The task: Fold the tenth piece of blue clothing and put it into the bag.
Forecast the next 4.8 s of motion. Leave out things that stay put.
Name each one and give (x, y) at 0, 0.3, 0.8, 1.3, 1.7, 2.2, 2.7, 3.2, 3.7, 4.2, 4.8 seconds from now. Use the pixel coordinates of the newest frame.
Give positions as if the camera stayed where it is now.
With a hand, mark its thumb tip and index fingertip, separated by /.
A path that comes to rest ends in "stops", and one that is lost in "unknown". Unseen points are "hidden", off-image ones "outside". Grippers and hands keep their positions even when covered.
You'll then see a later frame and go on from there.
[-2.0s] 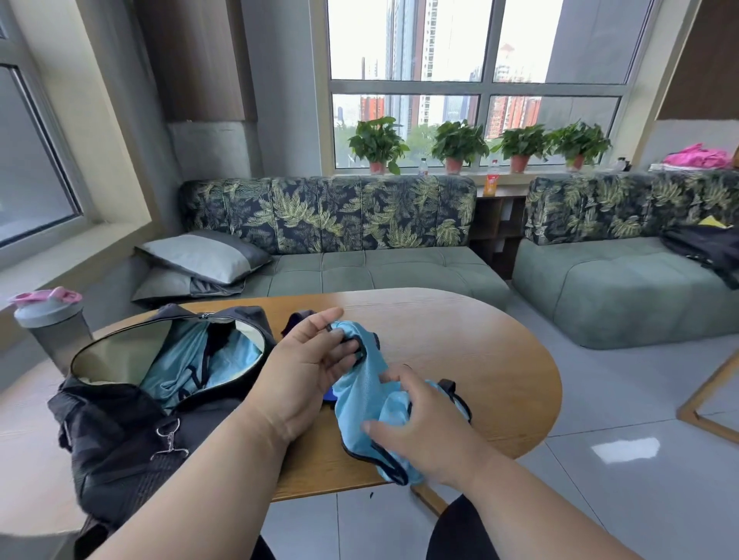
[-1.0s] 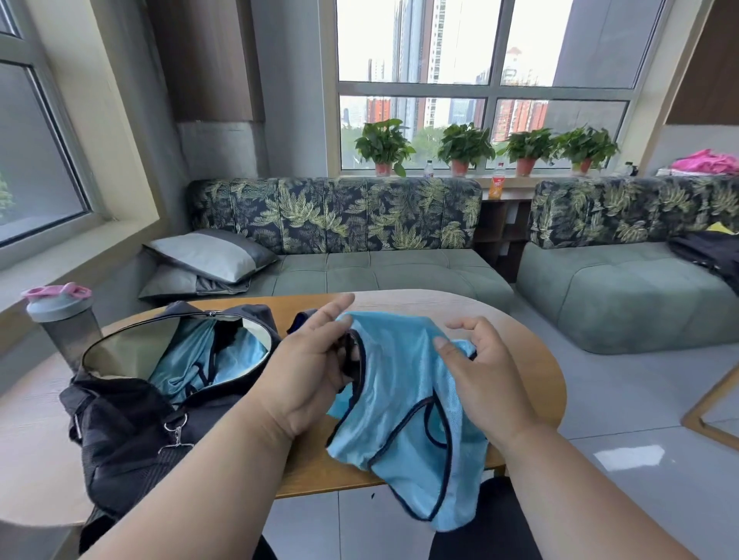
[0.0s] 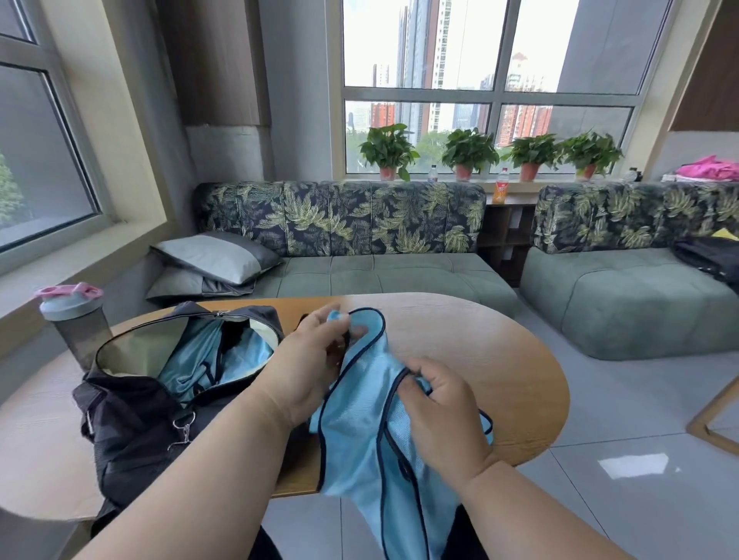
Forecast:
light blue garment with black trim: (375, 433) (396, 446) (398, 440) (395, 438) (399, 443) (394, 442) (398, 434) (396, 465) (403, 459) (363, 416) (352, 417)
left hand: (348, 317)/(345, 309) (366, 357)/(355, 388) (382, 378)/(386, 388) (374, 347)/(397, 353) (353, 344)/(357, 311) (365, 350)/(349, 358) (344, 300)/(350, 304) (394, 333)/(403, 337) (410, 349)/(416, 356) unknown
right hand: (395, 373)/(385, 379) (419, 347)/(411, 364) (439, 337)/(444, 344) (406, 364)/(418, 401) (414, 352)/(414, 368) (418, 349)/(417, 354) (465, 346)/(447, 322) (434, 355)/(442, 357) (409, 324)/(427, 309) (358, 429)/(351, 416) (394, 414)/(434, 438)

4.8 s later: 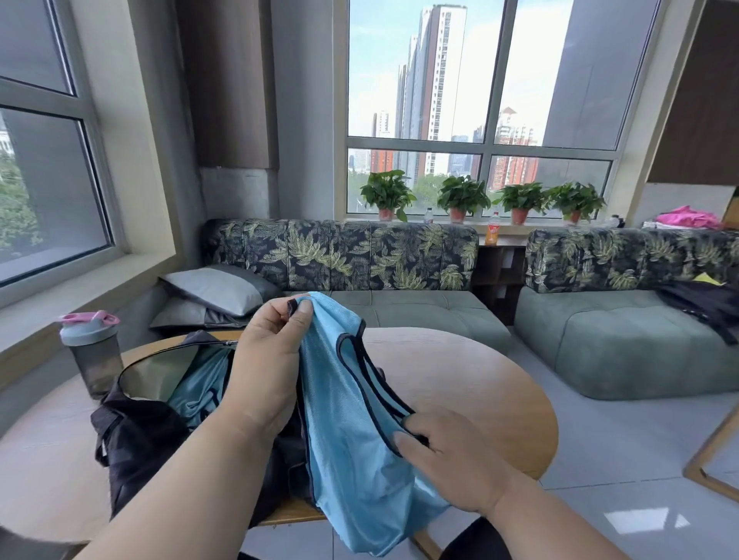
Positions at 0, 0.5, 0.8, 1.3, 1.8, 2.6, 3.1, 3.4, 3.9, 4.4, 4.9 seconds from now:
light blue garment with black trim: (356, 433) (356, 425) (364, 429) (371, 440) (368, 444) (374, 440) (376, 442) (381, 447) (390, 449) (384, 449) (379, 455)
left hand: (309, 302)/(315, 308) (286, 303)/(290, 307) (305, 303)/(304, 310) (345, 323)/(344, 303) (346, 337)/(352, 321) (353, 340)/(375, 344) (359, 337)/(381, 351) (368, 346)/(388, 361) (382, 372)/(380, 331) (364, 343)/(347, 359) (367, 357)/(380, 362)
right hand: (392, 434)/(427, 456) (401, 413)/(444, 432) (411, 385)/(415, 412) (372, 363)/(375, 346) (390, 344)/(376, 347) (401, 345)/(391, 336) (399, 379)/(396, 366) (400, 361)/(392, 366) (416, 356)/(399, 356) (412, 351)/(396, 354) (402, 353)/(391, 356)

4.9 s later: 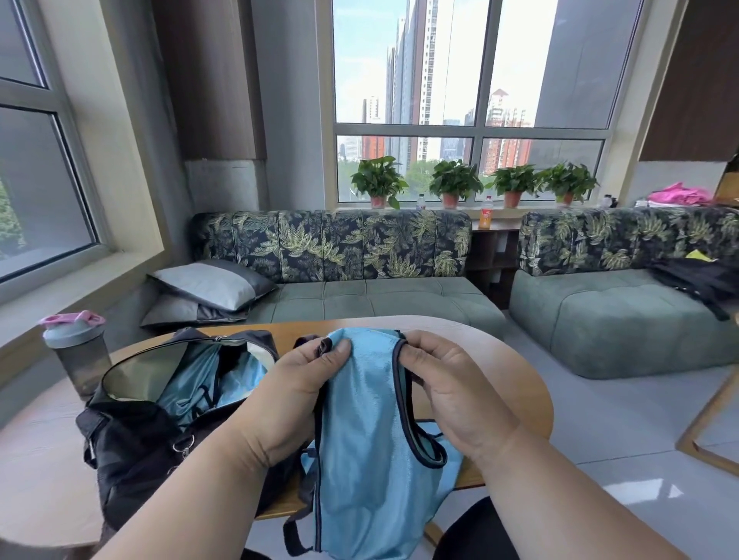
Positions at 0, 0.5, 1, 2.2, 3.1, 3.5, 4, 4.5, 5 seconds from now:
light blue garment with black trim: (369, 448) (349, 436) (346, 436) (357, 404) (372, 432) (372, 446) (359, 446) (367, 436) (381, 437)
left hand: (355, 349)/(369, 353) (325, 316)/(345, 319) (328, 318)/(346, 321) (267, 303)/(282, 299) (330, 362)/(345, 354) (333, 370)/(342, 366) (326, 346)/(339, 350) (326, 347)/(334, 343) (342, 363)/(372, 377)
right hand: (390, 343)/(379, 347) (378, 446)/(392, 429) (389, 460)/(403, 445) (398, 385)/(406, 374) (398, 379)/(390, 349) (393, 380)/(394, 361) (386, 382)/(360, 384) (396, 376)/(378, 368) (401, 340)/(372, 346)

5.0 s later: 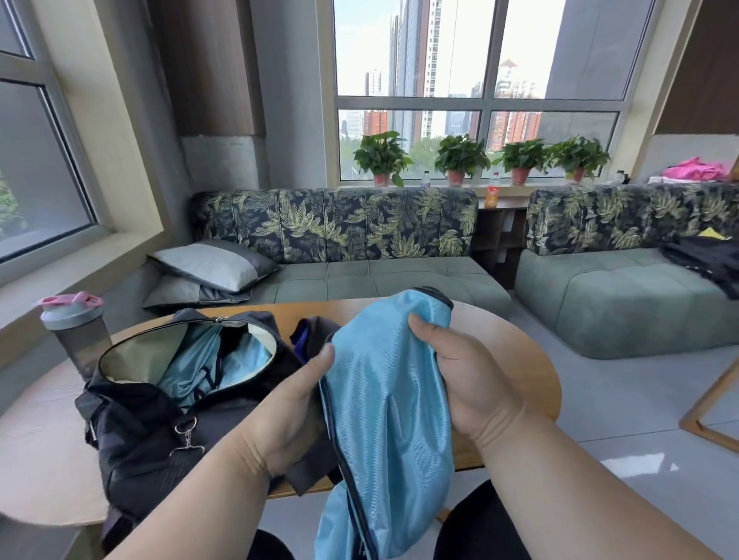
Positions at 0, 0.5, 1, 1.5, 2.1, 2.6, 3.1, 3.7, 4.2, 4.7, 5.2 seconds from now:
light blue garment with black trim: (387, 421) (379, 428) (375, 434) (381, 411) (380, 419) (363, 422) (356, 436) (398, 408) (414, 326) (396, 416) (405, 418)
left hand: (346, 345)/(377, 359) (346, 346)/(365, 350) (312, 320)/(341, 339) (332, 331)/(385, 373) (347, 349)/(361, 350) (325, 355)/(335, 334) (304, 343)/(313, 329) (364, 349)/(368, 341) (369, 333)/(367, 319) (341, 494)/(350, 468) (343, 454)/(354, 447)
right hand: (408, 321)/(377, 327) (400, 360)/(380, 355) (393, 349)/(370, 347) (409, 311)/(380, 314) (400, 327)/(371, 335) (412, 364)/(400, 347) (399, 380)/(392, 364) (435, 333)/(419, 327) (462, 314)/(462, 319) (451, 455)/(444, 460) (463, 435)/(457, 445)

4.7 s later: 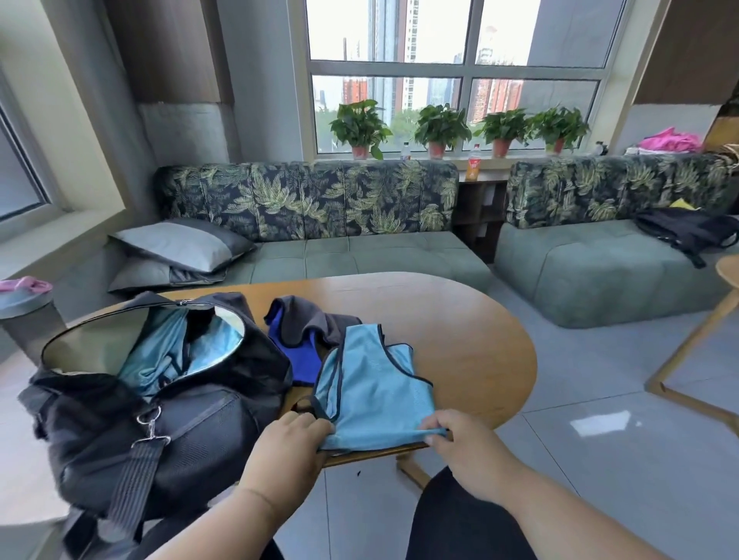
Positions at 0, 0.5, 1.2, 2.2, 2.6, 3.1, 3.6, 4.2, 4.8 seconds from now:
light blue garment with black trim: (372, 395) (380, 398) (398, 381) (379, 385) (378, 386) (391, 347) (373, 386) (375, 395) (370, 405)
left hand: (318, 475)/(326, 450) (318, 437)/(329, 429) (371, 383)/(367, 356) (328, 410)/(333, 379) (323, 413)/(334, 383) (325, 411)/(328, 386) (337, 426)/(326, 373) (331, 434)/(339, 414) (328, 392)/(326, 412)
right hand: (427, 432)/(420, 437) (438, 412)/(433, 422) (422, 374)/(434, 369) (400, 393)/(412, 408) (402, 399)/(405, 396) (412, 331)/(407, 316) (399, 429)/(381, 432) (396, 440)/(382, 414) (401, 400)/(393, 402)

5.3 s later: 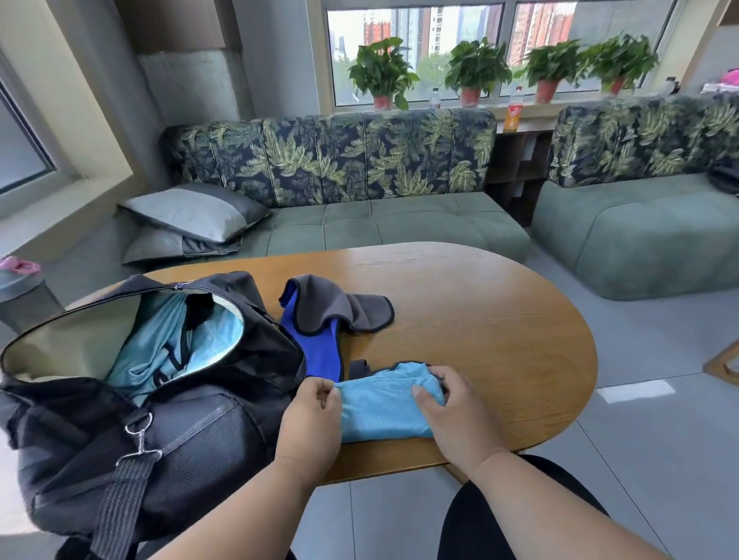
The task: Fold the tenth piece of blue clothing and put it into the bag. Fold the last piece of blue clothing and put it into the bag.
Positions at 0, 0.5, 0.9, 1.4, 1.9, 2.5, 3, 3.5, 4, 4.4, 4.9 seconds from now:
light blue garment with black trim: (385, 404) (382, 415) (384, 426) (350, 439) (203, 395) (161, 375) (198, 318) (226, 329) (228, 324) (204, 332) (204, 332)
royal blue and gray garment: (326, 316) (326, 316) (326, 316) (326, 316) (326, 316) (326, 316) (326, 316) (326, 316) (326, 316) (328, 318) (351, 372)
black duffel bag: (150, 404) (150, 404) (150, 404) (150, 404) (150, 404) (174, 426) (161, 387) (154, 388) (112, 419) stops
left hand: (330, 389)/(335, 393) (353, 413)/(330, 400) (360, 412)/(364, 411) (331, 425)/(328, 405) (221, 398)/(235, 376) (152, 366)/(163, 376) (199, 302)/(216, 310) (230, 322)/(226, 300) (234, 330)/(233, 310) (190, 370)/(202, 356) (245, 364)/(255, 362)
right hand: (416, 383)/(423, 368) (410, 396)/(421, 408) (411, 402)/(428, 421) (364, 462)/(368, 388) (226, 402)/(228, 377) (236, 341)/(256, 369) (216, 320)/(238, 323) (228, 335)/(243, 356) (271, 313)/(269, 354) (319, 381)/(321, 365) (373, 401)/(357, 384)

